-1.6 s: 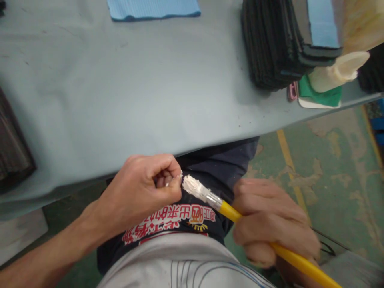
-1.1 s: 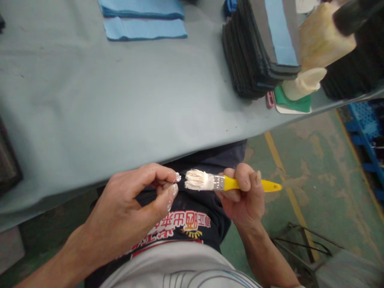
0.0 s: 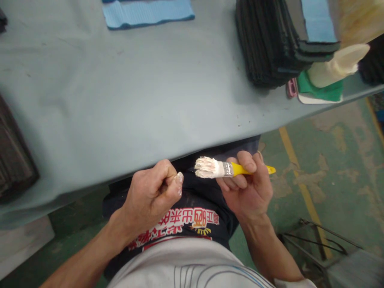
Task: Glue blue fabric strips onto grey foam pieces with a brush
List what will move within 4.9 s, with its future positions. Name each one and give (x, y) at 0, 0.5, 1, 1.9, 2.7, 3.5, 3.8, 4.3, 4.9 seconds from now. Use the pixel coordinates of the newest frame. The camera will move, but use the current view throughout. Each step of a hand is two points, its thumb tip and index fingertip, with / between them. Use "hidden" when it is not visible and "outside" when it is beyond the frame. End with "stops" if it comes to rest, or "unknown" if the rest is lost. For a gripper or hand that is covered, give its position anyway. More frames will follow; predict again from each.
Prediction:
yellow-handled glue brush: (236, 169) (233, 171) (192, 193) (97, 198) (118, 185) (124, 185) (117, 192) (110, 197) (58, 266)
left hand: (177, 174)/(167, 193) (185, 178)/(172, 185) (75, 221)/(99, 233) (79, 223)/(85, 219) (87, 217)/(89, 216) (64, 231)/(85, 217) (47, 231)/(73, 235) (54, 231)/(80, 222) outside/(31, 270)
right hand: (258, 147)/(249, 175) (256, 149)/(246, 177) (203, 172)/(214, 197) (62, 173)/(124, 205) (118, 153)/(128, 197) (106, 158)/(150, 196) (96, 166)/(144, 201) (84, 171)/(140, 201) (66, 261)/(47, 274)

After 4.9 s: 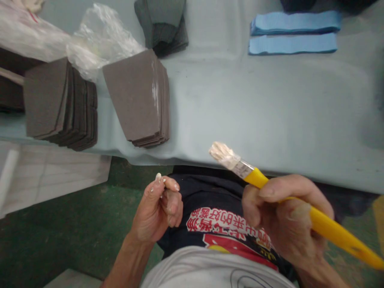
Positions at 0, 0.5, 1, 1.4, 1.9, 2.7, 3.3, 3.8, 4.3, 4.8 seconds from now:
yellow-handled glue brush: (282, 198) outside hidden hidden outside outside outside outside outside outside
left hand: (164, 178)/(177, 191) (249, 164)/(275, 160) outside outside outside outside outside outside outside outside
right hand: (284, 198)/(265, 199) (283, 209)/(295, 197) unknown

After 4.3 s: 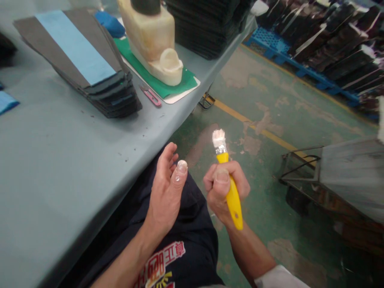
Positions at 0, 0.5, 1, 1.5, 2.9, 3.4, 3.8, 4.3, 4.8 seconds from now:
yellow-handled glue brush: (227, 174) (227, 162) (205, 160) (189, 170) (194, 220) (190, 217) (189, 225) (187, 233) hidden
left hand: (183, 160)/(175, 146) (170, 162)/(173, 168) (146, 178)/(152, 207) (138, 197)/(144, 193) (125, 201)/(134, 204) (133, 210)/(145, 208) (135, 215)/(140, 216) (143, 209)/(144, 209) (146, 205)/(146, 211)
right hand: (216, 171)/(207, 180) (217, 159)/(209, 160) (229, 144)/(209, 162) (200, 147)/(202, 174) (192, 221)/(181, 227) (198, 221)/(189, 228) unknown

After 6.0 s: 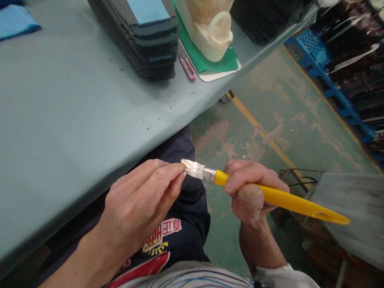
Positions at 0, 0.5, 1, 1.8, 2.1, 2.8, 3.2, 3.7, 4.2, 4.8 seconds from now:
yellow-handled glue brush: (246, 187) (243, 187) (241, 187) (240, 211) (231, 190) (220, 166) (223, 169) (227, 174) (261, 181) (253, 191)
left hand: (178, 174)/(186, 172) (169, 171)/(176, 179) (180, 182)/(177, 177) (179, 183)/(177, 187) (175, 181)/(168, 185) (189, 176)/(193, 180) (192, 183)/(196, 186) (191, 185)/(188, 195) (176, 178)/(167, 201) (183, 188)/(194, 184)

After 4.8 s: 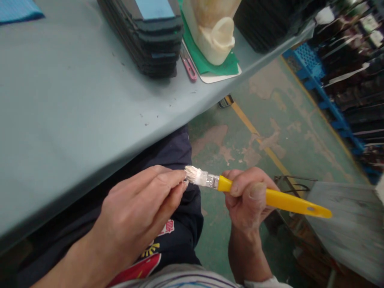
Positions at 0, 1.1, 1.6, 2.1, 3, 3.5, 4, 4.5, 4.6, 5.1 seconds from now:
yellow-handled glue brush: (246, 190) (248, 187) (247, 193) (246, 188) (243, 182) (240, 188) (303, 223) (225, 167) (222, 167) (220, 170)
left hand: (177, 185)/(189, 182) (184, 183)/(192, 185) (179, 178)/(185, 188) (173, 175)/(175, 180) (187, 176)/(193, 176) (182, 177)/(184, 188) (167, 172)/(169, 178) (190, 177)/(191, 183) (193, 179)/(192, 189) (198, 184)/(189, 198)
right hand: (255, 181)/(231, 198) (265, 175)/(236, 193) (257, 183)/(231, 198) unknown

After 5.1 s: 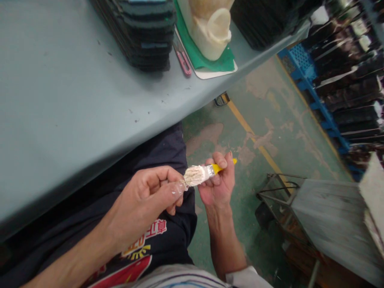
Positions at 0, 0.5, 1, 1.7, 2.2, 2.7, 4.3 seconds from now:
yellow-handled glue brush: (213, 170) (213, 170) (219, 180) (222, 168) (221, 168) (223, 172) (214, 166)
left hand: (189, 185)/(180, 200) (184, 187)/(176, 199) (178, 193)/(168, 202) (176, 179)/(171, 202) (170, 176)/(179, 176) (180, 180)/(179, 179) (180, 176)/(182, 177)
right hand: (231, 149)/(219, 170) (229, 149)/(220, 172) (238, 161)/(224, 187) (246, 149)/(230, 173) (248, 151)/(228, 175) (246, 154)/(226, 177) (225, 151)/(221, 168)

